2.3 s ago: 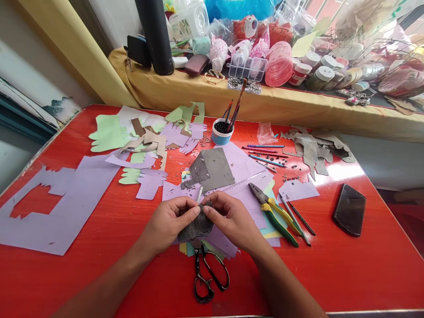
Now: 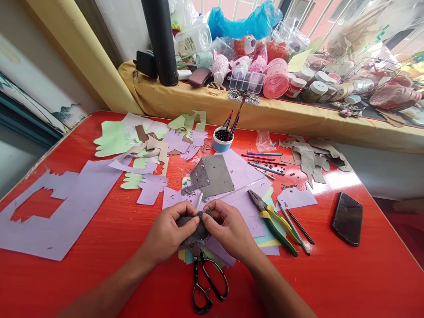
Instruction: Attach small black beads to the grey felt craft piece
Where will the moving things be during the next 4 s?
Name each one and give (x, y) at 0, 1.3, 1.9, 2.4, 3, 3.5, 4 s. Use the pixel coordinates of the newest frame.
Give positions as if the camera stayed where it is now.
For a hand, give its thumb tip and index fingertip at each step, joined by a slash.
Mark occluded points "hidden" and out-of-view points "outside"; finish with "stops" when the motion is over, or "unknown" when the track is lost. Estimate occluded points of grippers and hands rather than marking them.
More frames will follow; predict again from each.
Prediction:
left hand: (202, 218)/(195, 222) (202, 219)/(200, 224) (201, 217)/(198, 223) (203, 222)/(198, 229) (202, 219)/(201, 227) (197, 209)/(196, 216) (201, 212)/(200, 216)

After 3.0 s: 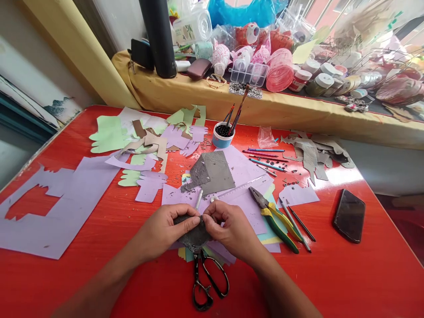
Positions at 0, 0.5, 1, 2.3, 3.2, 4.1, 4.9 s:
dark grey felt craft piece: (196, 234) (195, 225) (198, 229) (199, 234) (203, 231) stops
left hand: (202, 219)/(201, 226) (197, 207)/(196, 214) (201, 211)/(200, 215) (197, 219)/(197, 224) (200, 220)/(193, 225) (191, 225)/(189, 232) (200, 223)/(191, 227)
right hand: (205, 218)/(205, 224) (201, 216)/(201, 216) (207, 216)/(208, 219) (206, 221)/(206, 223) (207, 224)/(206, 224) (205, 230)/(203, 229) (207, 229)/(205, 229)

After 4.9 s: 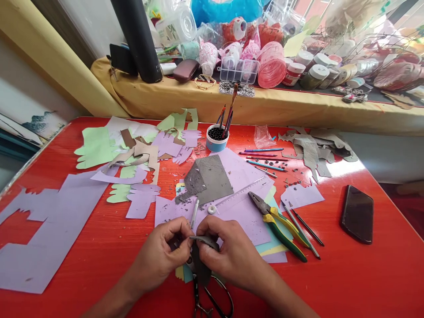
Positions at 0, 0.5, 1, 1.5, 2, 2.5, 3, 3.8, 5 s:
dark grey felt craft piece: (201, 253) (203, 240) (203, 241) (206, 238) (206, 235) (194, 244) (199, 246) (193, 254) (196, 251)
left hand: (197, 239)/(188, 245) (197, 228)/(189, 236) (194, 228)/(190, 236) (196, 229)/(197, 235) (187, 231)/(197, 230) (179, 263)/(195, 267) (185, 240)/(195, 240) (193, 230)/(194, 239) (193, 230)/(195, 235)
right hand: (205, 245)/(202, 246) (199, 235)/(197, 231) (199, 233)/(199, 231) (205, 232)/(200, 231) (210, 236)/(201, 231) (209, 244)/(204, 246) (205, 239)/(199, 239) (200, 233)/(198, 239) (203, 232)/(199, 237)

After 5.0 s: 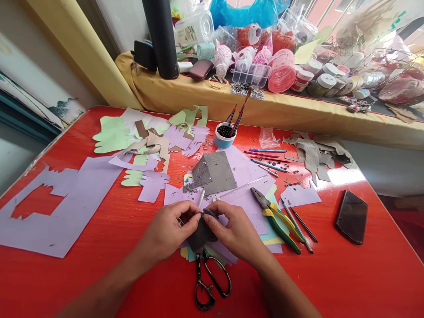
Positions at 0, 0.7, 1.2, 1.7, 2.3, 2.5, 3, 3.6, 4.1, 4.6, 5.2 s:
dark grey felt craft piece: (201, 232) (201, 233) (202, 233) (200, 237) (198, 237) (197, 240) (199, 232) (202, 231) (200, 234) (198, 224) (198, 223)
left hand: (200, 214)/(200, 220) (201, 213)/(204, 218) (202, 216)/(200, 221) (200, 222)/(198, 228) (199, 219)/(199, 228) (197, 224)/(196, 231) (197, 216)/(195, 223) (203, 211)/(205, 217) (203, 213)/(201, 220) (198, 208)/(193, 217) (200, 207)/(197, 214)
right hand: (208, 217)/(205, 221) (209, 216)/(209, 219) (208, 216)/(210, 222) (205, 220)/(207, 227) (207, 222)/(206, 226) (204, 226)/(203, 229) (204, 220)/(202, 223) (208, 215)/(210, 215) (203, 216)/(207, 219) (205, 208)/(207, 208) (207, 207)/(205, 212)

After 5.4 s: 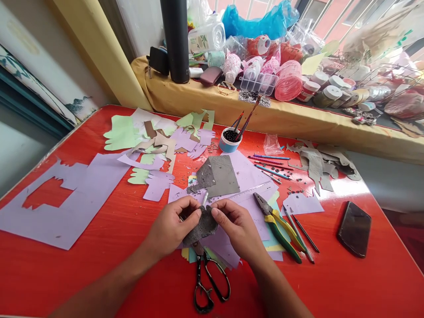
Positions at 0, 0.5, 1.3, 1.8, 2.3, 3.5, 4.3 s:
dark grey felt craft piece: (201, 225) (202, 234) (196, 232) (196, 233) (198, 227) (166, 204) (172, 207)
left hand: (204, 208)/(199, 216) (207, 213)/(207, 207) (205, 208)/(202, 216) (206, 209)/(204, 215) (209, 213)/(202, 213) (173, 189)/(171, 185) (180, 191)/(179, 189)
right hand: (211, 209)/(209, 214) (211, 209)/(213, 218) (208, 214)/(209, 223) (208, 215)/(209, 223) (208, 214)/(208, 221) (194, 225)/(194, 218) (202, 228)/(199, 225)

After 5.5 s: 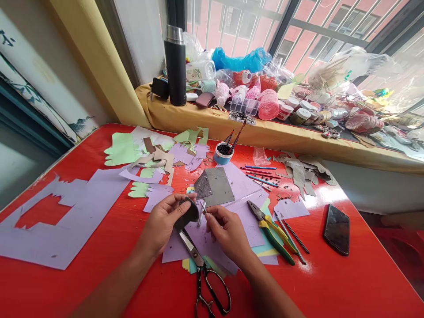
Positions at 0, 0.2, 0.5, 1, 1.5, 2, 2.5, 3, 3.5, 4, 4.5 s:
dark grey felt craft piece: (187, 215) (187, 214) (191, 220) (193, 223) (193, 223) (194, 224) (193, 220) (192, 222) (191, 228) (177, 206) (177, 209)
short thin metal pin tool: (203, 208) (209, 206) (200, 212) (201, 213) (200, 214) (201, 215) (203, 213) (201, 216) (201, 214) (197, 222) (203, 212)
left hand: (193, 201)/(191, 201) (193, 201)/(189, 202) (197, 207)/(195, 204) (197, 208)/(198, 207) (196, 207)/(192, 208) (197, 212)/(197, 212) (199, 212)/(198, 212) (194, 213)/(196, 214) (199, 218)/(202, 223) (180, 201)/(180, 201) (178, 196)/(175, 198)
right hand: (205, 214)/(203, 218) (212, 211)/(208, 216) (205, 217)/(200, 221) (205, 219)/(200, 221) (204, 219)/(199, 223) (204, 219)/(199, 223) (206, 216)/(202, 223) (203, 221)/(201, 221) (206, 218)/(206, 230) (202, 225)/(202, 237) (210, 217)/(208, 222)

